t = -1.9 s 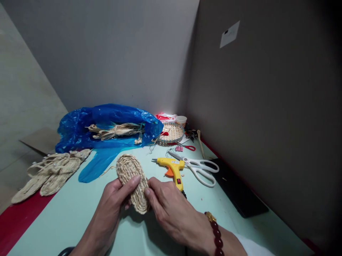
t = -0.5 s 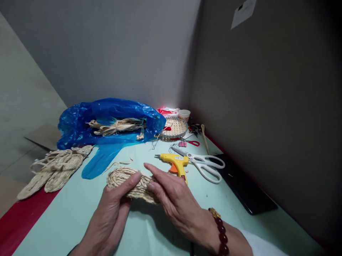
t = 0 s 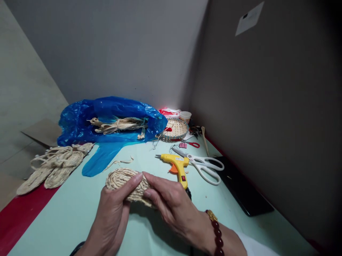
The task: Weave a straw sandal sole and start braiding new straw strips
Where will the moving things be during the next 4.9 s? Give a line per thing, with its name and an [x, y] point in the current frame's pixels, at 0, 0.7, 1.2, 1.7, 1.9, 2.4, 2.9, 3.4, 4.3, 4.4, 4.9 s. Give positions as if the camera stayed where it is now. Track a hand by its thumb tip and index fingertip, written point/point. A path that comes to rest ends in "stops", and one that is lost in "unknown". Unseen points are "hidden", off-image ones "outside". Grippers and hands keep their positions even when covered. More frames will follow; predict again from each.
woven straw sandal sole: [133, 186] [135, 180] [137, 179] [134, 175] [131, 173] [139, 174] [153, 157] [161, 169] [153, 177] [153, 178] [149, 186]
left hand: [144, 171]/[141, 170] [144, 170]/[140, 173] [142, 171]/[136, 168] [135, 164]/[131, 166] [132, 163]/[127, 164] [124, 157]/[133, 156] [151, 175]/[147, 173] [156, 180]/[155, 177] [157, 178]/[153, 182] [155, 179]/[153, 180] [158, 182]/[157, 180]
right hand: [146, 191]/[135, 188] [144, 205]/[139, 195] [148, 204]/[143, 183] [145, 202]/[144, 191] [152, 190]/[150, 206] [144, 190]/[152, 203] [147, 179]/[145, 176] [159, 169]/[159, 169] [156, 169]/[158, 181] [157, 168]/[160, 178] [155, 169]/[158, 174]

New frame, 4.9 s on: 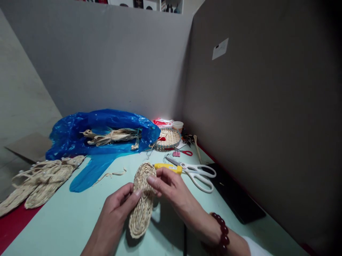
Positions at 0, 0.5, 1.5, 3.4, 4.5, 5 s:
woven straw sandal sole: [143, 200] [152, 215] [122, 206] [112, 204] stops
left hand: [149, 191]/[149, 190] [157, 205]/[148, 217] [125, 196]/[121, 182] unknown
right hand: [146, 177]/[149, 184] [152, 179]/[154, 186] [160, 169]/[153, 167] unknown

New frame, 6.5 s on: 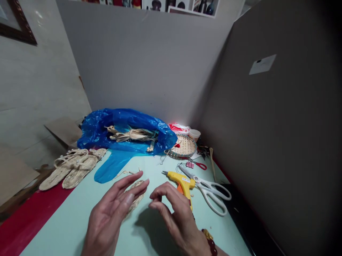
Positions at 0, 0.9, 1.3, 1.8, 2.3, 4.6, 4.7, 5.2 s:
woven straw sandal sole: [134, 197] [134, 197] [134, 197] [125, 207] [78, 213] [130, 209] [138, 205] [158, 195]
left hand: [133, 188]/[136, 175] [117, 182]/[114, 175] [116, 187]/[107, 190] [101, 185]/[104, 178] [89, 203]/[96, 197] [141, 203]/[141, 185] [149, 200]/[149, 178] [167, 188]/[163, 178]

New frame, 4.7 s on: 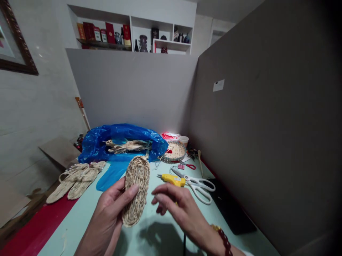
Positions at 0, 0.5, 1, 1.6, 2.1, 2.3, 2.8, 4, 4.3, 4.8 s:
woven straw sandal sole: [136, 191] [157, 180] [159, 180] [159, 179] [158, 185] [159, 187] [160, 187] [170, 196] [173, 194] [174, 194]
left hand: [143, 183]/[143, 173] [157, 181]/[156, 176] [153, 182]/[151, 178] [154, 179]/[154, 178] [160, 192]/[157, 185] [160, 194]/[156, 188] [161, 187]/[163, 184] [172, 205]/[170, 211] [173, 200]/[173, 203] [168, 196]/[171, 200]
right hand: [155, 198]/[149, 203] [158, 183]/[161, 186] [163, 180]/[163, 185] [160, 181]/[162, 186] [157, 184]/[157, 188] [157, 185]/[157, 190] [160, 185]/[160, 187] [165, 176]/[163, 183] [167, 173]/[165, 180] [169, 171]/[167, 178]

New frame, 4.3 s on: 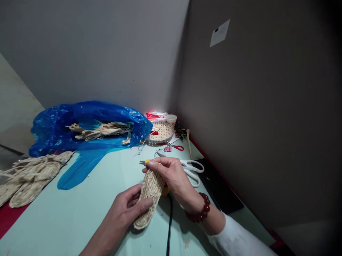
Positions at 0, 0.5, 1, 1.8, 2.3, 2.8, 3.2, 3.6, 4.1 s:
woven straw sandal sole: [150, 196] [150, 195] [154, 187] [157, 184] [135, 178] [118, 168] [120, 171] [111, 177] [106, 186]
left hand: [154, 195]/[155, 195] [149, 189]/[153, 193] [156, 201]/[153, 204] [148, 187]/[154, 195] [137, 182]/[136, 183] [129, 175]/[130, 167] [132, 179]/[134, 173] [127, 176]/[129, 174] [116, 171]/[120, 169]
right hand: [146, 162]/[145, 170] [149, 160]/[147, 167] [152, 156]/[151, 162] [155, 154]/[154, 159] [150, 156]/[146, 153] [128, 193]/[132, 190] [126, 196]/[136, 196] [124, 192]/[129, 203] [124, 201]/[133, 211]

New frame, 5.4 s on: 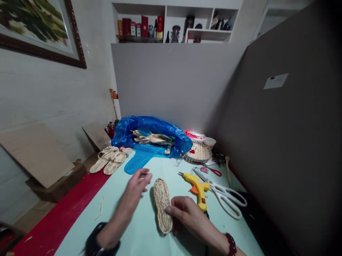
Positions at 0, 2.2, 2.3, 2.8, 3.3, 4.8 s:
woven straw sandal sole: [162, 206] [128, 197] stops
left hand: [152, 172]/[152, 172] [176, 192]/[172, 197] [179, 179]/[176, 178] [179, 180]/[178, 173] [177, 179]/[180, 180] [177, 179]/[176, 178]
right hand: [163, 207]/[171, 217] [171, 190]/[168, 183] [178, 177]/[174, 174] [178, 186]/[175, 182] [184, 184]/[182, 186] outside

